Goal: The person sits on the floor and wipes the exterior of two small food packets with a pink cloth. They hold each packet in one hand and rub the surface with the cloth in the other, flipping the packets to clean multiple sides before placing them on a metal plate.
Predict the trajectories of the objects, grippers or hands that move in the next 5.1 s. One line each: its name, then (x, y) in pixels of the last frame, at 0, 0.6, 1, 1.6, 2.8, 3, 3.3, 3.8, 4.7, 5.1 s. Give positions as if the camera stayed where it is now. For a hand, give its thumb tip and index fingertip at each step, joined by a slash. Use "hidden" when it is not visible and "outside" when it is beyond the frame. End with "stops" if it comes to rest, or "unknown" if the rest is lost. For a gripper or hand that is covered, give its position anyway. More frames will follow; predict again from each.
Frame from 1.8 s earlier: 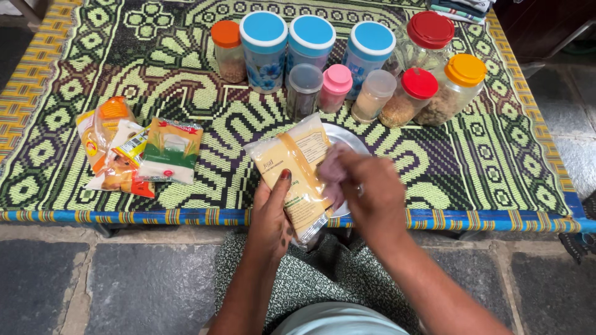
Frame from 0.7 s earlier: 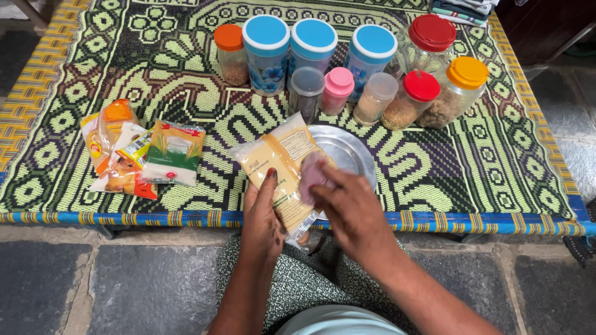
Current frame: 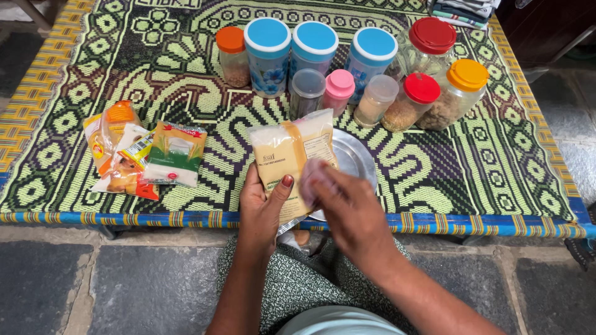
pink cloth: (315, 180) (326, 165) (328, 159) (304, 160) (321, 143) (316, 146) (310, 160) (313, 164) (316, 155) (313, 156)
left hand: (290, 177)/(281, 155) (290, 178)/(285, 158) (298, 184)/(294, 168) (303, 186)/(301, 175) (292, 181)/(291, 167) (290, 179)/(290, 167) (286, 178)/(283, 160) (284, 177)/(282, 162) (287, 178)/(289, 165) (300, 184)/(301, 173)
right hand: (326, 199)/(320, 174) (336, 186)/(337, 158) (339, 181)/(337, 152) (318, 187)/(308, 152) (325, 176)/(314, 148) (321, 181)/(310, 153) (317, 188)/(305, 167) (313, 189)/(312, 163) (322, 177)/(319, 150) (321, 176)/(322, 147)

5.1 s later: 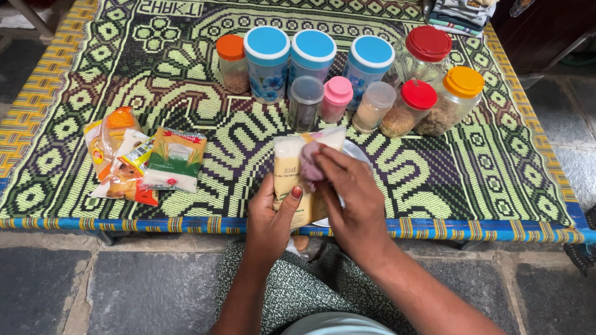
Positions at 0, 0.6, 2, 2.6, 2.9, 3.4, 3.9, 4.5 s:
yellow and green sugar packet: (300, 179) (303, 181) (307, 183) (302, 187) (304, 187) (301, 176) (312, 174) (313, 182)
pink cloth: (312, 162) (317, 151) (334, 161) (334, 178) (327, 185) (345, 183) (334, 191) (337, 168)
left hand: (299, 189)/(300, 179) (304, 191)/(304, 176) (288, 183)/(297, 173) (297, 184)/(298, 173) (286, 184)/(297, 183) (289, 180)/(296, 164) (299, 184)/(303, 165) (301, 186)/(309, 167)
right hand: (320, 181)/(321, 152) (327, 172)/(324, 142) (336, 185)/(334, 157) (342, 203)/(332, 181) (340, 203)/(332, 184) (356, 202)/(342, 184) (346, 209)/(347, 188) (345, 186)/(349, 165)

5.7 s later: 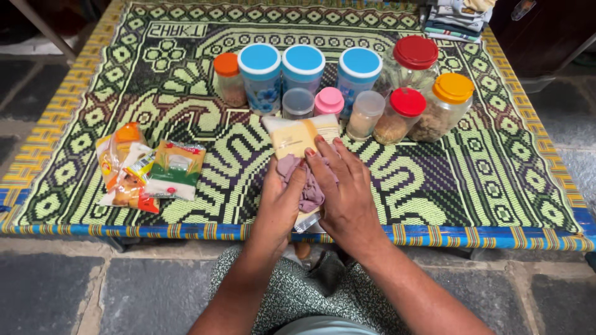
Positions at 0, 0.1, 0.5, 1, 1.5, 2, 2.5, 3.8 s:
yellow and green sugar packet: (302, 158) (304, 158) (339, 147) (335, 138) (343, 146) (345, 155) (339, 158) (335, 160)
pink cloth: (304, 182) (314, 181) (387, 138) (394, 151) (397, 165) (406, 169) (426, 150) (366, 161)
left hand: (302, 164)/(302, 146) (297, 154)/(313, 151) (281, 154)/(259, 140) (325, 166)/(312, 135) (337, 198)/(328, 152) (329, 182)/(323, 150) (331, 181)/(324, 147) (330, 190)/(325, 156)
right hand: (316, 193)/(313, 150) (315, 194)/(320, 150) (352, 159)/(358, 142) (374, 168)/(361, 152) (367, 178)/(367, 162) (379, 179)/(373, 157) (416, 164)/(462, 140) (364, 186)/(358, 163)

